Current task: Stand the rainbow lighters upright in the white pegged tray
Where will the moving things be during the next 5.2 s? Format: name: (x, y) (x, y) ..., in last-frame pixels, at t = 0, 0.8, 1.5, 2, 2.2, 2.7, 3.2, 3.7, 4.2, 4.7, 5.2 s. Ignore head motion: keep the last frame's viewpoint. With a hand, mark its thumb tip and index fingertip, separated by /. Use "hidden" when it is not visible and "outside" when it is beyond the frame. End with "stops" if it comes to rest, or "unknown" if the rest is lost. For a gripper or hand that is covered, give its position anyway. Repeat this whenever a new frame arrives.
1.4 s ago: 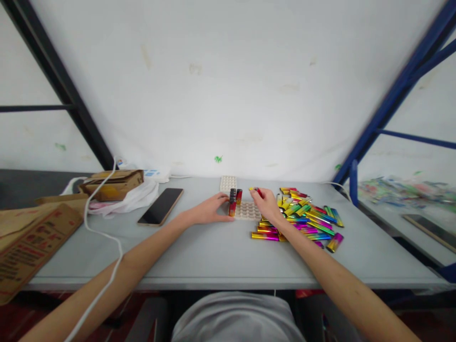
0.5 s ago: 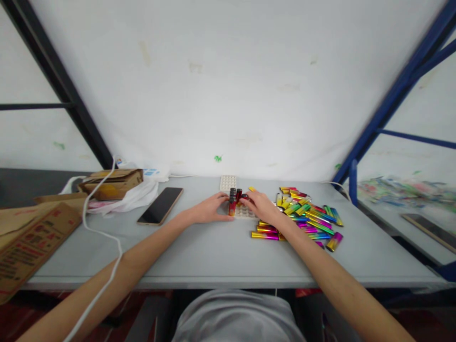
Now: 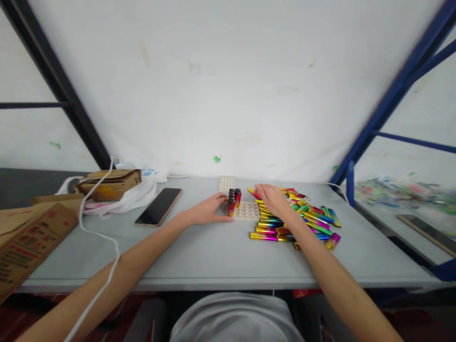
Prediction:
rainbow lighter: hidden (267, 191) (256, 191) (255, 197) (250, 193) (241, 202) stops
rainbow lighter: hidden hidden hidden hidden hidden hidden hidden (277, 201) (268, 187) (256, 193) (255, 195)
right hand: (256, 189)/(256, 195) (264, 191)/(265, 191) (251, 186)/(256, 198) (247, 195)/(257, 204) (246, 191)/(252, 201) (241, 201)/(246, 207) (240, 201)/(245, 207) (270, 207)/(270, 207) (269, 186)/(267, 187) (253, 186)/(250, 192) (250, 191)/(256, 203)

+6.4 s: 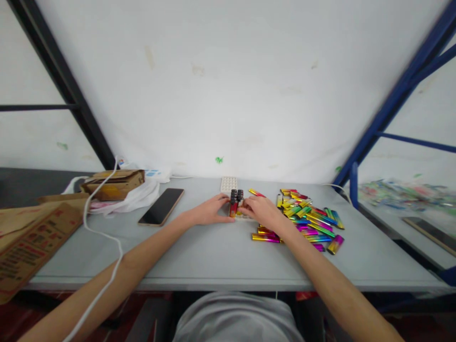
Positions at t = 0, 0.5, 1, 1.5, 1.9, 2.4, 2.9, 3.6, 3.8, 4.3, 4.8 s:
rainbow lighter: (284, 192) (283, 191) (273, 186) (261, 190) (261, 193) (261, 193) (253, 196) (241, 207) stops
right hand: (239, 210)/(245, 211) (281, 193)/(283, 192) (269, 188)/(268, 185) (255, 186)/(262, 199) (256, 192)/(262, 202) (256, 191)/(263, 201) (249, 195)/(252, 202) (242, 208)/(247, 211) (241, 211)/(245, 211) (270, 194)/(265, 190) (265, 197)/(266, 198)

